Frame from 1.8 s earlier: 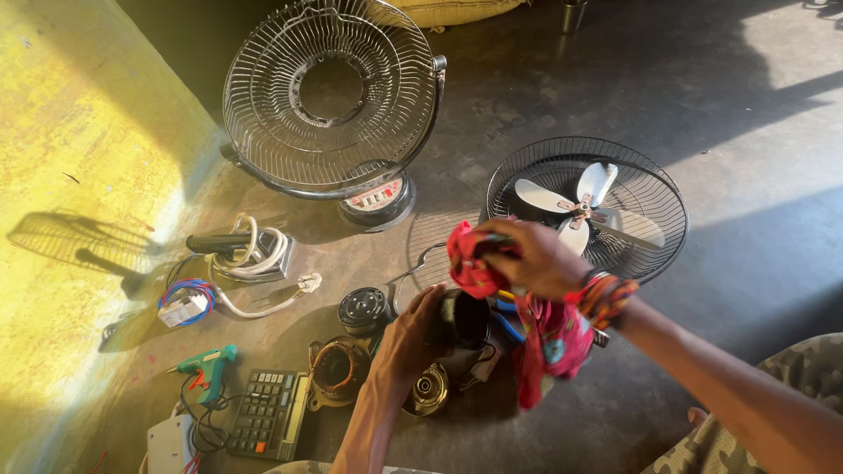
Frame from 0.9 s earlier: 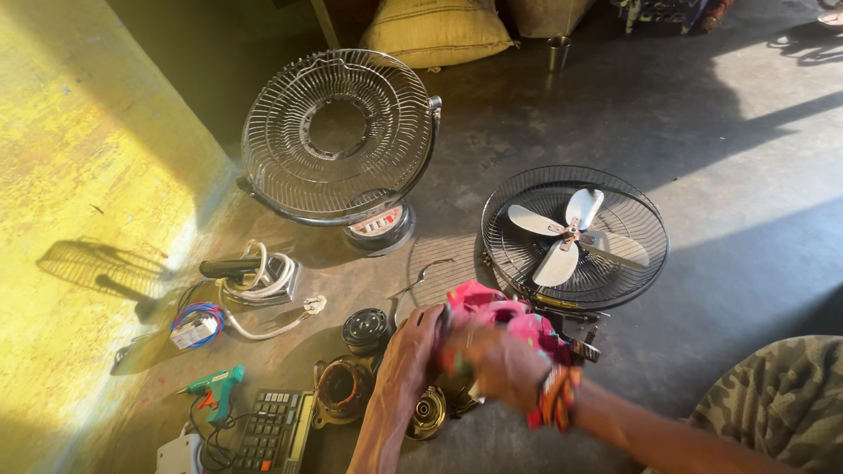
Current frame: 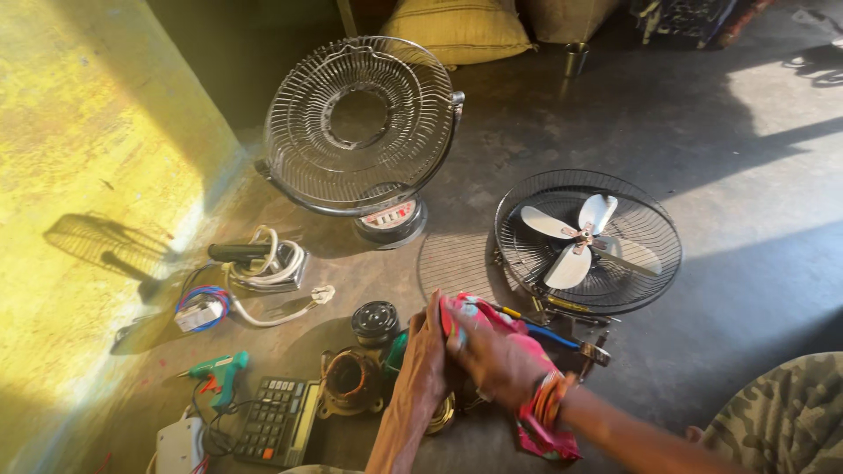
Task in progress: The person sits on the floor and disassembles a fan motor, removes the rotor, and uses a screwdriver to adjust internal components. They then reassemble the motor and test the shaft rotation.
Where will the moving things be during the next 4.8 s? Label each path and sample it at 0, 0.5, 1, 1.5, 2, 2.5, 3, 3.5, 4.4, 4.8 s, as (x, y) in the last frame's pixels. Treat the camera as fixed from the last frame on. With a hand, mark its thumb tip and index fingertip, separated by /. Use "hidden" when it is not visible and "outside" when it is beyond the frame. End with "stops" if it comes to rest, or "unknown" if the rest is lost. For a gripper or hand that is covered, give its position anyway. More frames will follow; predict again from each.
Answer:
red patterned cloth: (520, 358) (544, 362) (571, 301) (563, 311) stops
black plastic motor housing: (450, 342) (443, 310) (444, 302) stops
motor stator with copper windings: (350, 379) (350, 379) (350, 379) (360, 372) (350, 371) (350, 371) (350, 371) (350, 371) (357, 373) (448, 362)
shiny metal motor end cover: (440, 412) (440, 412) (440, 412) (427, 394) (437, 396) (451, 378) (451, 378) (451, 378) (452, 378) (463, 375)
left hand: (473, 365)/(433, 289) (450, 325)/(407, 274) (439, 317)/(435, 300) (356, 359)/(350, 341) (409, 390)/(415, 365) (443, 351)/(443, 347) (470, 344)/(463, 335) (450, 335)/(451, 341) (371, 385)/(345, 352) (444, 393)/(430, 347)
right hand: (461, 339)/(458, 299) (534, 286)/(532, 278) (512, 329)/(501, 295) (431, 396)/(428, 380) (441, 369)/(445, 362) (460, 356)/(463, 346) (473, 341)/(477, 341) (465, 354)/(466, 338) (458, 360)/(465, 350) (461, 359)/(467, 345)

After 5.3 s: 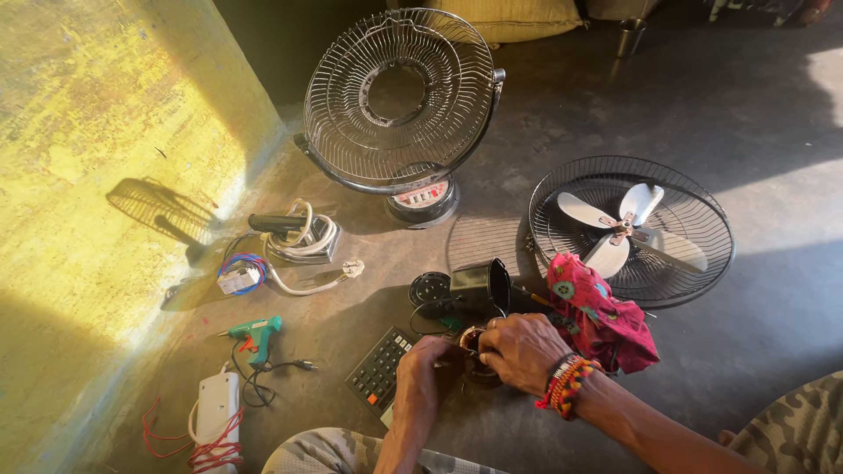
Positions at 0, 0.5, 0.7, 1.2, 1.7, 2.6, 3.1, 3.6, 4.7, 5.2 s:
motor stator with copper windings: (479, 355) (485, 349) (486, 349) (480, 345) (486, 345) (484, 339) stops
left hand: (456, 366)/(463, 349) (467, 362)/(462, 348) (468, 362)/(463, 348) (470, 361)/(467, 350) (467, 357)/(465, 348) stops
right hand: (483, 356)/(490, 352) (489, 352)/(494, 345) (489, 355)/(499, 348) (480, 351)/(489, 347) (488, 351)/(498, 345) (488, 342)/(495, 337) (486, 344)/(493, 336) (474, 339)/(475, 327) (480, 348)/(484, 343) (477, 346)/(479, 338)

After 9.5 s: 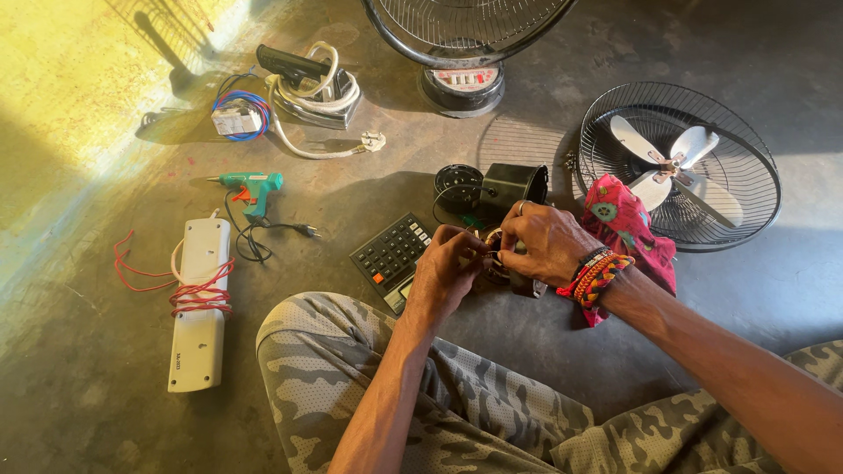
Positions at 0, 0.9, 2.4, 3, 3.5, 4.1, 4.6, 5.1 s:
shiny metal motor end cover: (529, 278) (528, 278) (518, 262) (515, 263) (518, 261) (519, 266) (519, 266) (507, 258)
left hand: (490, 259)/(483, 251) (490, 258)/(483, 253) (486, 266)/(488, 250) (477, 256)/(477, 249) (471, 258)/(478, 247) (478, 258)/(478, 250) (482, 269)/(481, 252) (476, 264)/(482, 249)
right hand: (505, 255)/(512, 249) (503, 258)/(512, 251) (504, 266)/(499, 236) (498, 257)/(502, 244) (497, 257)/(498, 247) (496, 259)/(498, 255) (492, 262)/(502, 255) (507, 294)/(489, 229)

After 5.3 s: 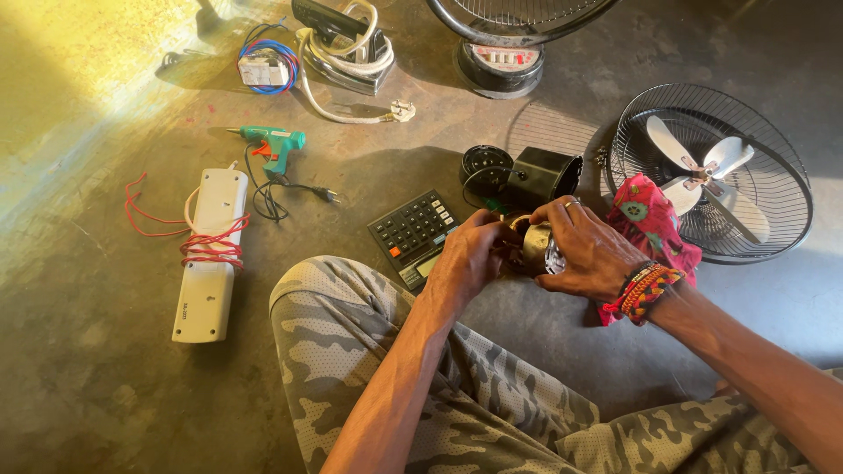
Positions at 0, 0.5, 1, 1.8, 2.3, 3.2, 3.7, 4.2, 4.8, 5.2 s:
motor stator with copper windings: (514, 244) (504, 242) (513, 242) (517, 235) (513, 242) (518, 237) (520, 242) (536, 246) (529, 248) (527, 250)
shiny metal motor end cover: (543, 249) (521, 240) (534, 240) (527, 233) (528, 248) (541, 249) (546, 251) (556, 258) (550, 260) (549, 261)
white cylindrical capacitor: hidden hidden hidden (563, 259) (605, 242) hidden hidden hidden hidden hidden
left hand: (502, 253)/(514, 235) (484, 232)/(489, 211) (506, 237)/(503, 217) (531, 260)/(506, 200) (535, 271)/(493, 212) (531, 270)/(517, 206) (545, 269)/(517, 217) (532, 238)/(527, 222) (522, 225)/(513, 227) (536, 222)/(521, 228)
right hand: (540, 280)/(538, 217) (517, 268)/(510, 209) (532, 277)/(531, 200) (582, 265)/(588, 231) (603, 243)/(612, 229) (570, 269)/(580, 250) (539, 291)/(571, 220) (552, 295)/(574, 227) stops

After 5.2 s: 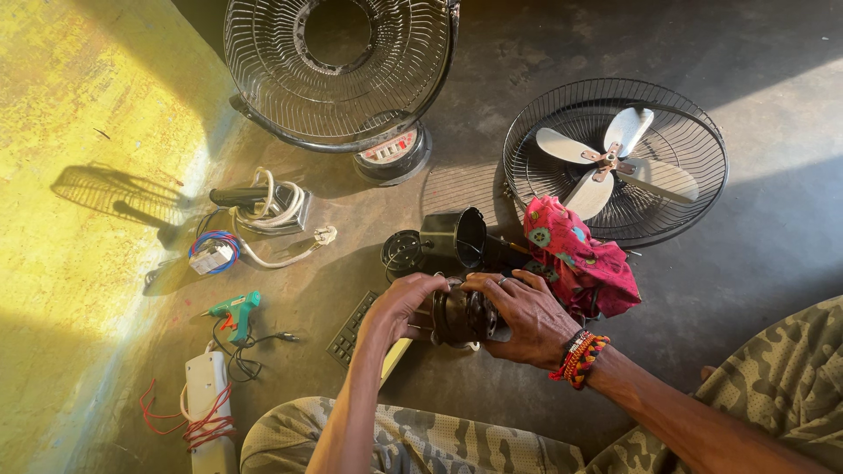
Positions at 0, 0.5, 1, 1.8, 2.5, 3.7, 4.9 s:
motor stator with copper windings: (447, 315) (444, 318) (449, 318) (452, 308) (458, 307) (504, 246) (530, 261)
shiny metal motor end cover: (470, 315) (465, 320) (474, 318) (473, 305) (476, 306) (537, 237) (543, 293)
left hand: (445, 286)/(443, 292) (439, 283)/(440, 308) (456, 292)/(443, 315) (445, 267)/(451, 288) (457, 268)/(455, 294) (415, 289)/(417, 241) (555, 226)/(556, 192)
right hand: (484, 347)/(466, 285) (483, 349)/(458, 287) (476, 347)/(459, 277) (468, 355)/(471, 268) (463, 359)/(475, 269) (513, 246)/(513, 230) (564, 246)/(531, 244)

